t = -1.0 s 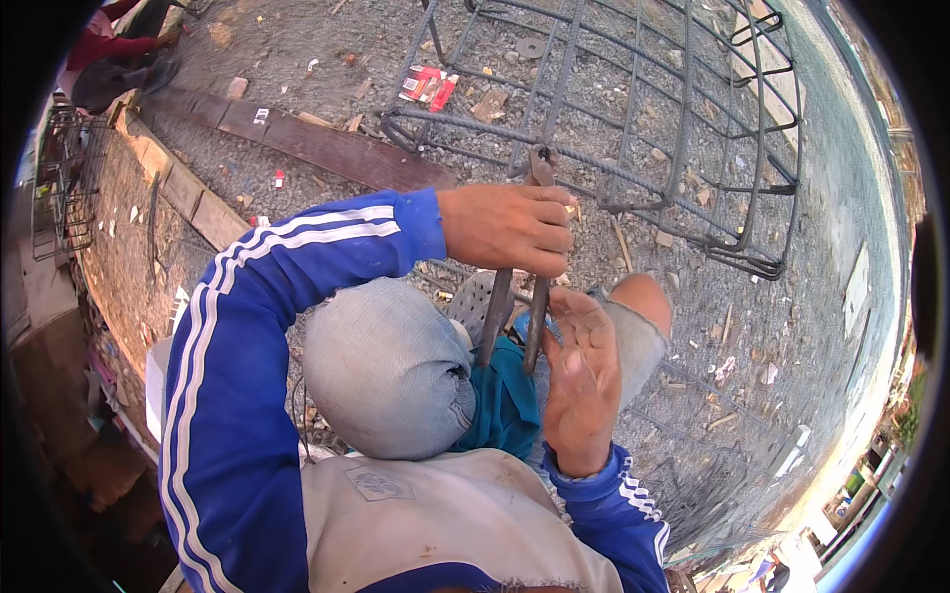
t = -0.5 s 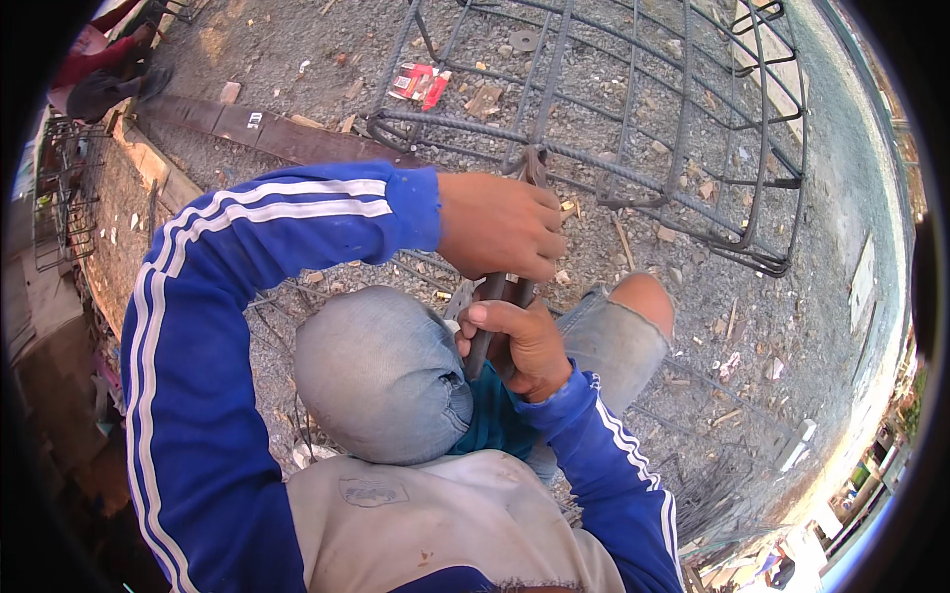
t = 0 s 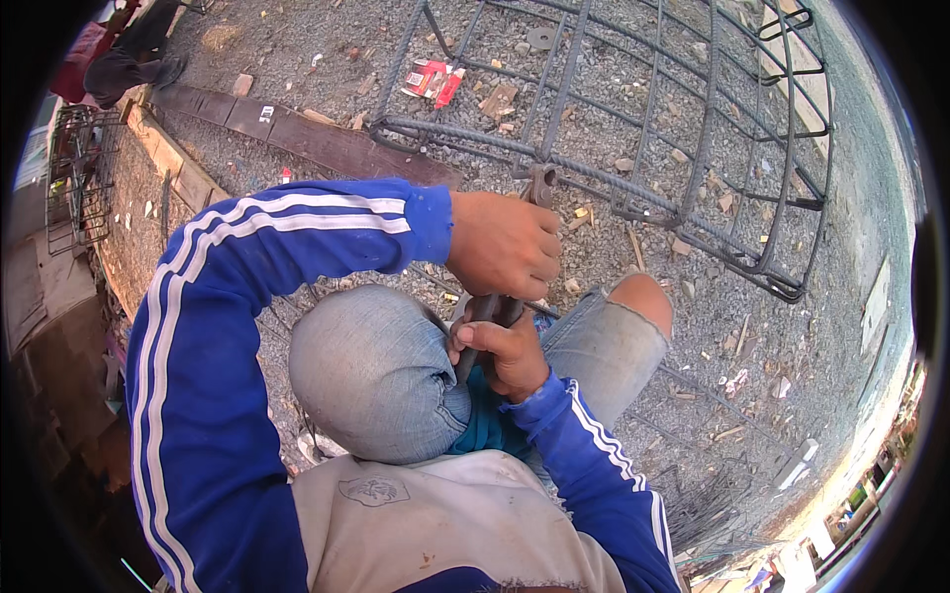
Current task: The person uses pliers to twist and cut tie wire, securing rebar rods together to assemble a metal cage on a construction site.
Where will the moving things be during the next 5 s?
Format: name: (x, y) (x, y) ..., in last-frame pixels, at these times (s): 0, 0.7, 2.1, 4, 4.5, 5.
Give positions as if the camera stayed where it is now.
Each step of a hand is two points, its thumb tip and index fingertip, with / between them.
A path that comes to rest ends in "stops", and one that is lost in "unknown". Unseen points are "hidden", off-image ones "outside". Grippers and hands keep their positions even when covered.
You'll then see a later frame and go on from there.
long pliers with orange-banded handles: (509, 274) (536, 279) (547, 282) (556, 284) (553, 309) (592, 329)
left hand: (506, 288)/(522, 283) (530, 230)/(518, 165) (568, 246)/(592, 268) (564, 242)/(605, 258) (556, 258)/(567, 276) (612, 278)/(619, 288)
right hand: (464, 328)/(468, 325) (526, 353)/(512, 337) (521, 375)/(509, 334) (559, 335)/(520, 330) (525, 335)/(506, 329) (557, 350)/(546, 340)

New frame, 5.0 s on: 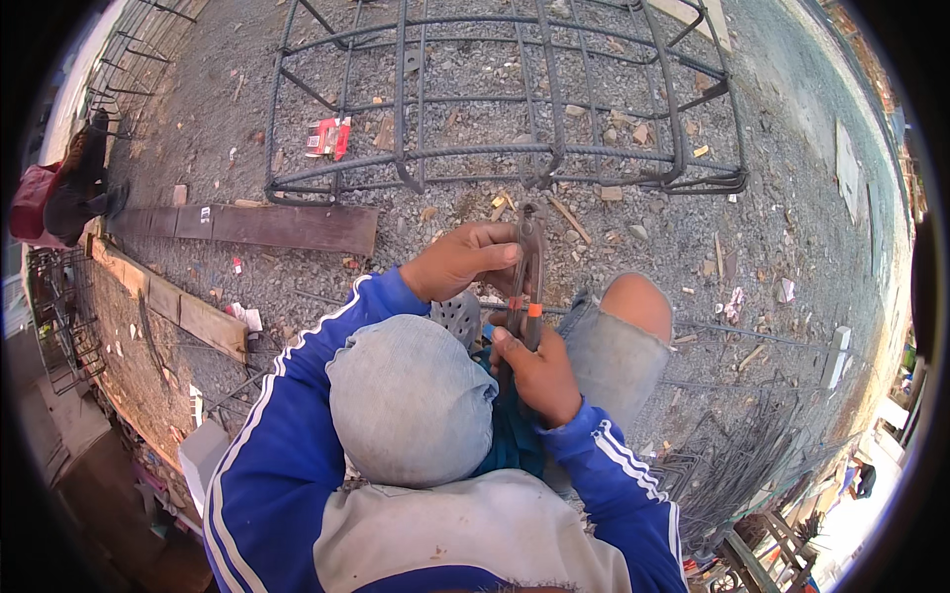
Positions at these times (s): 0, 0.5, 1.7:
long pliers with orange-banded handles: (525, 301) (529, 294) (651, 338)
left hand: (514, 241)/(539, 252) (461, 219)/(473, 224) (333, 166)/(359, 177)
right hand: (500, 334)/(491, 330) (510, 317)/(503, 301) (645, 330)/(648, 331)

